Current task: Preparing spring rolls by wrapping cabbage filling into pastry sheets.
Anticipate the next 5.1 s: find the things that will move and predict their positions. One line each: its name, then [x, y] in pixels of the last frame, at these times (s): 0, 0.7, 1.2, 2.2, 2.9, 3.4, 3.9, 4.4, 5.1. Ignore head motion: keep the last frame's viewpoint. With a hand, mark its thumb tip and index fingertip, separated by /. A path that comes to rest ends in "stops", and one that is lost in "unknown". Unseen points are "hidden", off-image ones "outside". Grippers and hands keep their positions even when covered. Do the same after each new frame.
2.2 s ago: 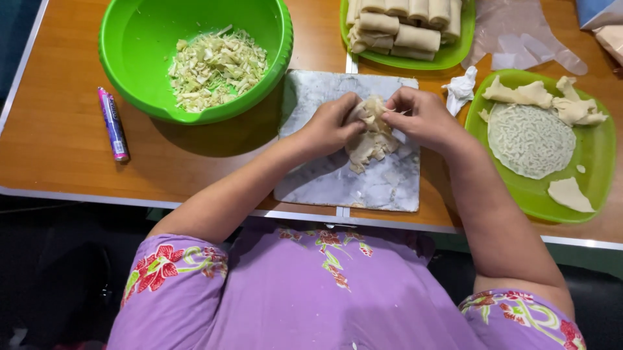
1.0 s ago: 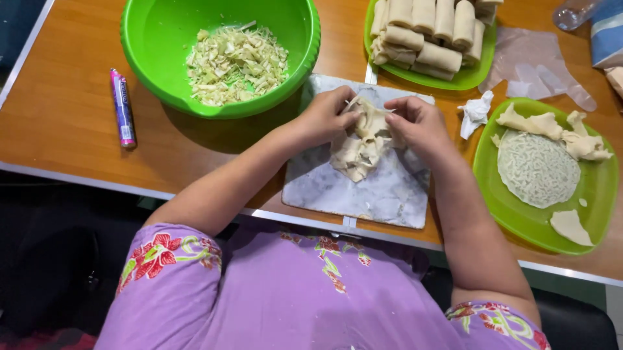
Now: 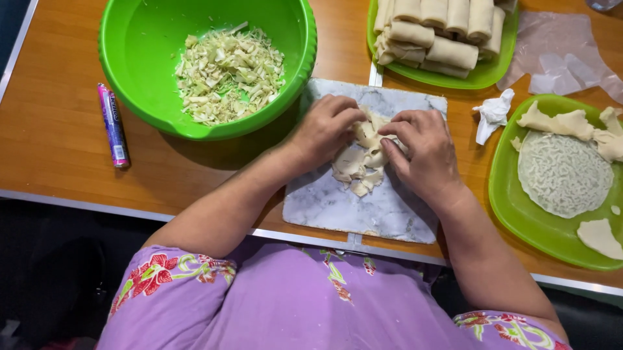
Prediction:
torn crumpled pastry sheet: [364, 154] [368, 157] [370, 158] [373, 152] [374, 148] [369, 152] [371, 150] [374, 148] [382, 147]
left hand: [354, 135]/[362, 120] [360, 141]/[364, 133] [368, 151]/[367, 141] [360, 156]/[354, 152] [355, 117]/[358, 106] [369, 119]/[368, 112] [372, 114]/[376, 98] [369, 110]/[370, 97] [376, 161]/[377, 151]
right hand: [383, 142]/[384, 133] [378, 155]/[380, 142] [385, 142]/[388, 137] [391, 154]/[390, 146] [420, 118]/[415, 114] [392, 126]/[398, 123] [402, 119]/[404, 110] [402, 111]/[407, 103] [407, 134]/[412, 131]

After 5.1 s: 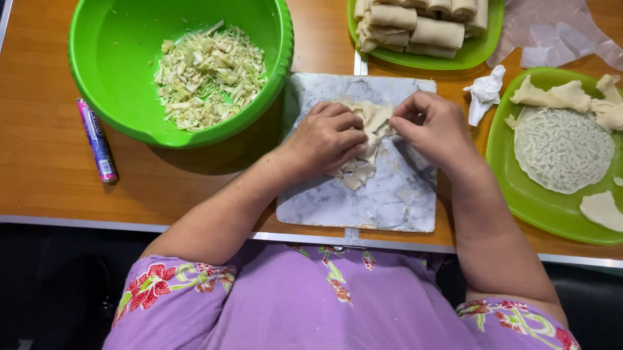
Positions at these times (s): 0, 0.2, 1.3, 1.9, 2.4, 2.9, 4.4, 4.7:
torn crumpled pastry sheet: [368, 136] [369, 135] [366, 139] [362, 139] [364, 142] [367, 139] [355, 128] [355, 117]
left hand: [363, 151]/[362, 141] [361, 148]/[360, 140] [353, 146]/[359, 131] [357, 146]/[354, 137] [349, 142]/[358, 129] [354, 154]/[358, 146] [337, 169]/[339, 148] [347, 133]/[344, 126]
right hand: [393, 121]/[399, 117] [396, 111]/[401, 106] [381, 137]/[381, 127] [367, 142]/[374, 128] [374, 146]/[374, 132] [380, 140]/[385, 124] [352, 169]/[357, 143] [359, 140]/[359, 123]

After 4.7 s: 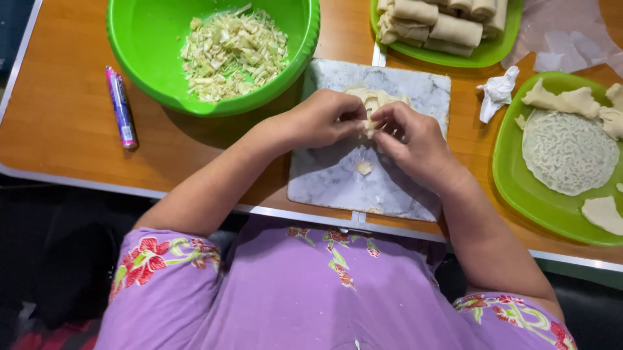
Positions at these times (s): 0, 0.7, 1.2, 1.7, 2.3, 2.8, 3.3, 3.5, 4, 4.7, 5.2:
left hand: [364, 128]/[361, 121] [366, 119]/[370, 116] [367, 122]/[362, 122] [369, 115]/[352, 129] [363, 134]/[363, 127] [345, 165]/[356, 154] [343, 142]/[348, 131] [339, 143]/[349, 136] [338, 150]/[340, 148] [345, 158]/[346, 148] [352, 161]/[350, 147]
right hand: [375, 136]/[377, 119] [375, 128]/[380, 117] [388, 121]/[385, 114] [375, 131]/[383, 116] [385, 129]/[384, 119] [378, 156]/[374, 147] [352, 170]/[360, 159] [348, 161]/[359, 148] [359, 158]/[359, 150] [362, 162]/[361, 151] [394, 145]/[396, 137]

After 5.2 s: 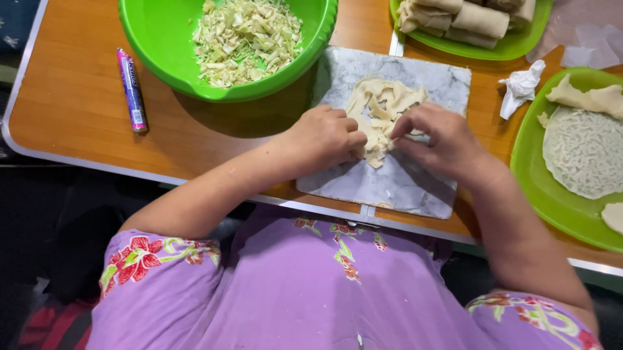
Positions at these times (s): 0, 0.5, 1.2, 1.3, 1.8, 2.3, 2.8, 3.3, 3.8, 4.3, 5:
left hand: [353, 159]/[351, 145] [354, 158]/[350, 152] [355, 160]/[351, 143] [353, 161]/[353, 141] [354, 158]/[362, 135] [359, 149]/[358, 138] [362, 140]/[357, 134] [360, 139]/[358, 128] [361, 138]/[361, 135] [357, 140]/[364, 132] [347, 155]/[352, 147]
right hand: [397, 144]/[399, 135] [416, 137]/[418, 129] [365, 153]/[369, 141] [366, 149]/[371, 139] [376, 135]/[381, 128] [374, 132]/[380, 124] [371, 146]/[377, 128] [376, 134]/[378, 125] [367, 141]/[372, 126] [366, 144]/[364, 135] [371, 161]/[369, 150]

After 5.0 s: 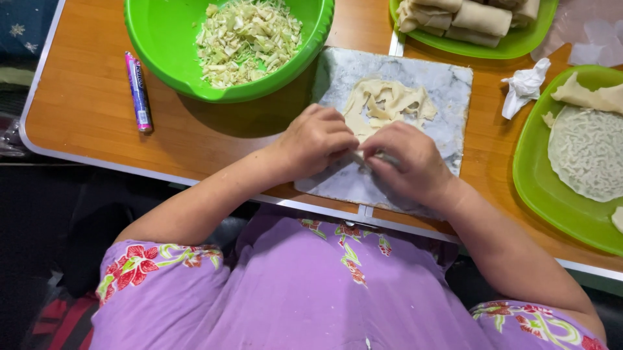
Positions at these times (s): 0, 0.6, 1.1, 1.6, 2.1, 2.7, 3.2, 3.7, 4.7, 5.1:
torn crumpled pastry sheet: [382, 114] [381, 127] [387, 125] [386, 122] [381, 116] [380, 117] [384, 123] [383, 127] [382, 121] [386, 122]
left hand: [347, 155]/[351, 147] [349, 117]/[353, 107] [376, 83]/[370, 80] [375, 93]/[369, 85] [369, 79]/[372, 80] [367, 73]/[367, 77] [366, 76]/[371, 59] [377, 83]/[377, 64] [367, 76]/[372, 56] [370, 78]/[370, 55]
right hand: [369, 161]/[367, 149] [415, 115]/[415, 106] [389, 87]/[394, 72] [395, 76]/[394, 77] [390, 71]/[384, 55] [385, 74]/[378, 61] [384, 69]/[381, 64] [384, 77]/[381, 71] [383, 73]/[380, 66] [389, 79]/[384, 65]

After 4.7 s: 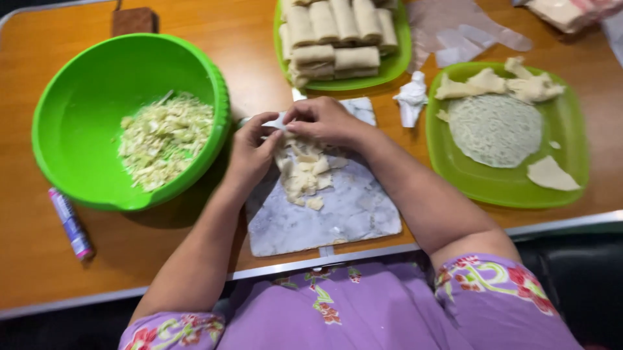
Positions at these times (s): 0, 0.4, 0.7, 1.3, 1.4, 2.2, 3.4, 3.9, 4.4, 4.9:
torn crumpled pastry sheet: [306, 167] [310, 166] [311, 166] [309, 168] [306, 170] [299, 179] [296, 176] stops
left hand: [280, 134]/[278, 117] [283, 135]/[278, 116] [286, 135]/[283, 119] [286, 139]/[283, 121] [286, 138]/[282, 120] [292, 154]/[293, 145] [286, 141]/[281, 137] [289, 147]/[281, 140] [290, 144]/[282, 143] [290, 155]/[284, 152]
right hand: [290, 129]/[286, 124] [297, 132]/[290, 122] [296, 131]/[291, 121] [299, 131]/[299, 121] [297, 141]/[295, 130] [299, 164]/[290, 153] [297, 166]/[293, 153] [297, 164]/[293, 150] [303, 170]/[294, 156] [299, 173]/[297, 159]

